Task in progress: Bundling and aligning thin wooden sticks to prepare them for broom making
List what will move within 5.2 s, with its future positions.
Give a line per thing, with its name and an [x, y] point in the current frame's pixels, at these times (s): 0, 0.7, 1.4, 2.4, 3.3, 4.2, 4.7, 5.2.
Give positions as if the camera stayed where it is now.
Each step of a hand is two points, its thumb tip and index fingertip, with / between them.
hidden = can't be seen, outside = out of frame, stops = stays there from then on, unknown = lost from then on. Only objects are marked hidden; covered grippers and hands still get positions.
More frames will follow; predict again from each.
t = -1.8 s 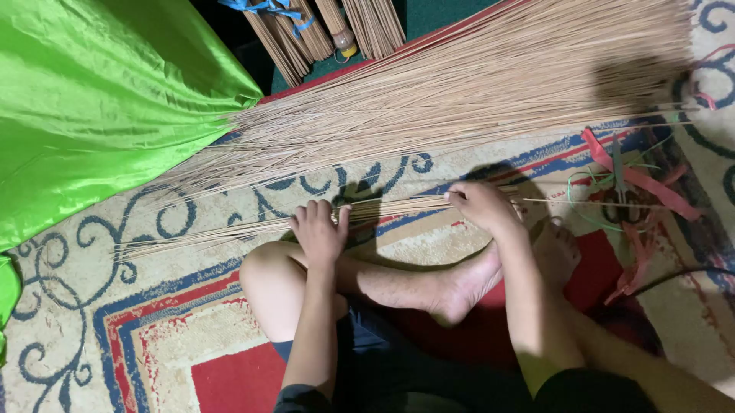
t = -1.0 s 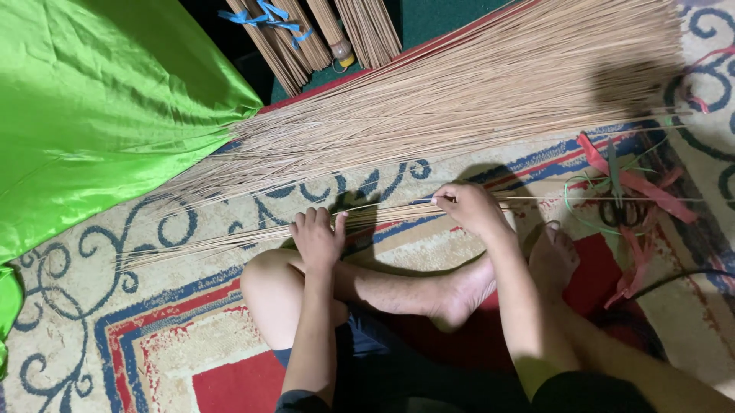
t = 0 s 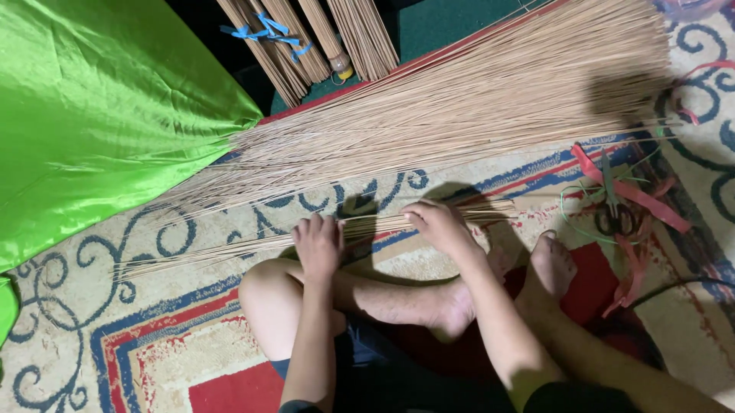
left hand: [343, 224]/[332, 226] [362, 226]/[352, 228] [353, 227]/[345, 224] [351, 226]/[346, 228] [365, 240]/[356, 232] [337, 224]/[329, 226] [347, 233]/[341, 228] [346, 233]/[342, 227]
right hand: [407, 218]/[401, 214] [420, 220]/[418, 218] [443, 210]/[442, 207] [440, 221]/[442, 205] [446, 232]/[450, 221] [484, 194]/[493, 195] [537, 171]/[510, 178] [551, 168]/[524, 188]

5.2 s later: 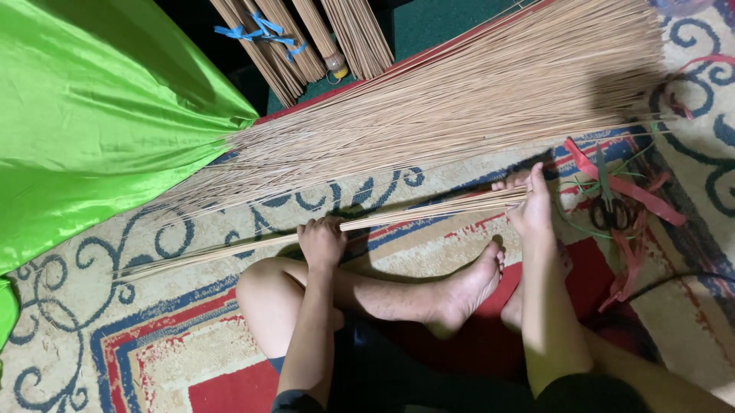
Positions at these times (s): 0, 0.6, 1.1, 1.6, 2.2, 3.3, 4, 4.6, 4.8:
left hand: [343, 230]/[339, 224] [334, 220]/[331, 230] [336, 220]/[330, 228] [338, 220]/[331, 227] [339, 224]/[334, 228] [342, 225]/[337, 226] [343, 224]/[336, 226] [345, 230]/[333, 227] [338, 233]/[326, 232]
right hand: [545, 162]/[519, 183] [547, 166]/[536, 186] [546, 168]/[537, 184] [546, 168]/[536, 185] [542, 168]/[532, 185] [534, 168]/[525, 185] [534, 169]/[525, 185] [538, 168]/[528, 182] [531, 165]/[519, 169]

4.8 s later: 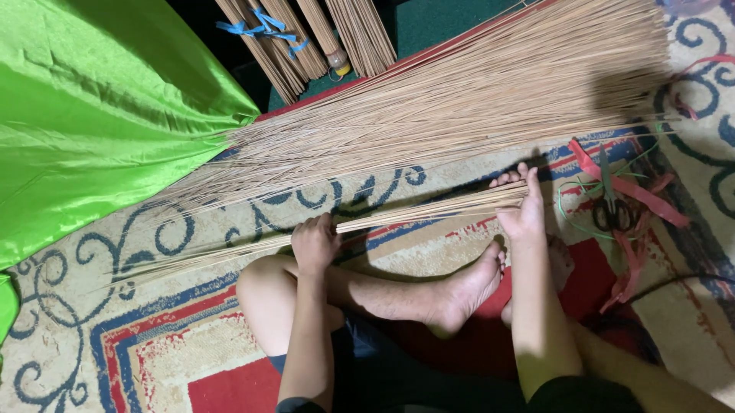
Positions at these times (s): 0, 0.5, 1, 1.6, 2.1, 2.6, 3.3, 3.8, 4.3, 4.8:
small bundle of thin wooden sticks: [324, 232] [323, 236] [317, 236] [312, 238] [311, 238] [309, 238] [290, 234] [279, 238] [291, 238] [282, 239]
left hand: [339, 232]/[327, 231] [337, 232]/[327, 239] [328, 225]/[321, 233] [326, 226]/[322, 233] [334, 226]/[328, 232] [340, 232]/[334, 230] [317, 223]/[309, 227] [299, 220]/[291, 231] [306, 219]/[298, 232] [306, 229]/[297, 231]
right hand: [535, 165]/[523, 169] [540, 162]/[530, 163] [532, 165]/[531, 172] [542, 168]/[526, 187] [520, 167]/[500, 185] [496, 175]/[473, 185] [507, 150]/[484, 165] [502, 148]/[474, 163] [515, 145]/[484, 166] [510, 161]/[473, 176]

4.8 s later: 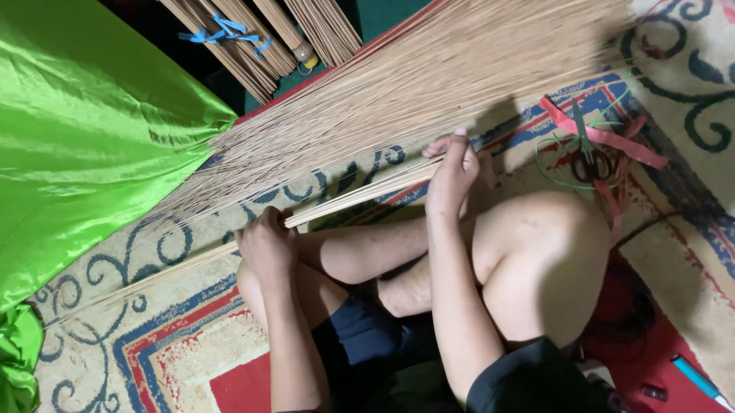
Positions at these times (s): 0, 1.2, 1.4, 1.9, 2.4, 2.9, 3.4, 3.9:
small bundle of thin wooden sticks: [264, 233] [267, 231] [274, 230] [270, 225] [278, 221] [270, 230] [279, 227] [286, 205]
left hand: [290, 221]/[282, 225] [292, 211]/[283, 223] [295, 209]/[286, 225] [300, 206]/[292, 219] [301, 198]/[293, 215] [313, 208]/[304, 216] [315, 205]/[308, 215] [347, 205]/[327, 201]
right hand: [463, 128]/[432, 147] [443, 136]/[420, 150] [394, 157]/[387, 172] [390, 207]/[404, 200] [409, 187]/[413, 176] [467, 125]/[429, 139] [444, 128]/[412, 148] [467, 115]/[444, 134]

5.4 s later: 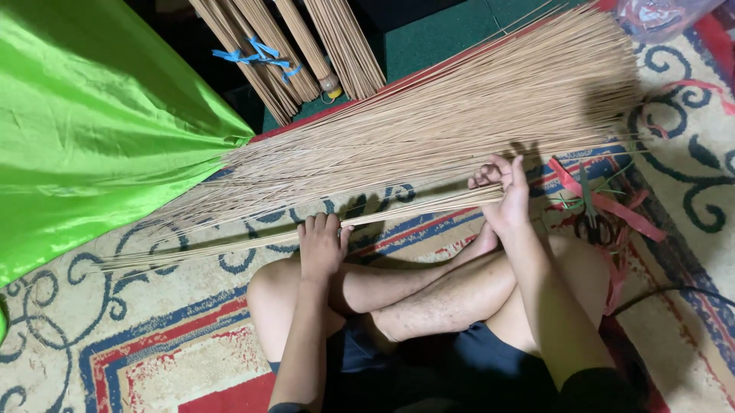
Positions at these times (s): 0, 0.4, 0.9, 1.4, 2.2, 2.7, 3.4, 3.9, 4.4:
small bundle of thin wooden sticks: [310, 232] [313, 231] [309, 235] [307, 236] [310, 234] [326, 233] [324, 234] [304, 220] [303, 227]
left hand: [354, 230]/[335, 232] [360, 231]/[340, 227] [355, 233]/[331, 234] [356, 233]/[329, 234] [361, 232]/[334, 233] [369, 234]/[340, 232] [361, 236]/[333, 234] [350, 224]/[317, 220] [338, 227]/[307, 231]
right hand: [522, 156]/[491, 156] [517, 155]/[505, 166] [508, 156]/[481, 162] [500, 156]/[469, 167] [505, 158]/[478, 171] [550, 177]/[522, 184] [552, 182]/[527, 192] [537, 179]/[507, 194] [491, 144]/[460, 151]

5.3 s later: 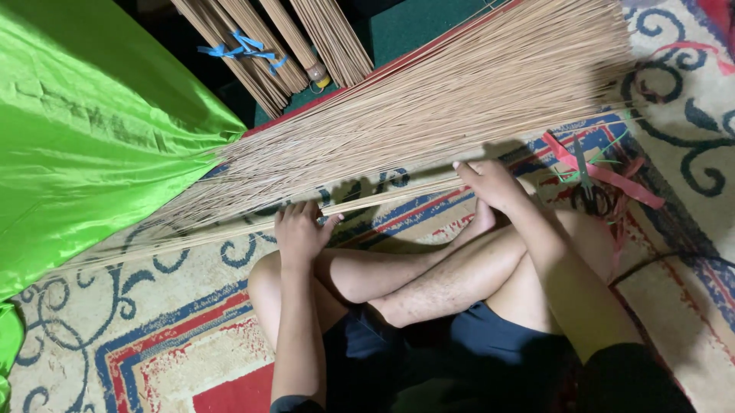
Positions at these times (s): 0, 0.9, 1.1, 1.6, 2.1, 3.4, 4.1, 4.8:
small bundle of thin wooden sticks: [281, 223] [293, 224] [294, 223] [283, 221] [302, 210] [302, 204] [312, 214] [319, 220]
left hand: [344, 216]/[316, 219] [346, 222]/[321, 222] [348, 221]/[324, 222] [347, 216]/[318, 218] [348, 208]/[324, 212] [366, 194]/[341, 196] [368, 208]/[352, 206] [371, 211]/[364, 202]
right hand: [454, 171]/[460, 190] [468, 160]/[447, 181] [461, 168]/[446, 186] [464, 154]/[443, 173] [507, 124]/[472, 142] [476, 131]/[456, 147] [447, 192]/[449, 185] [459, 191]/[455, 181]

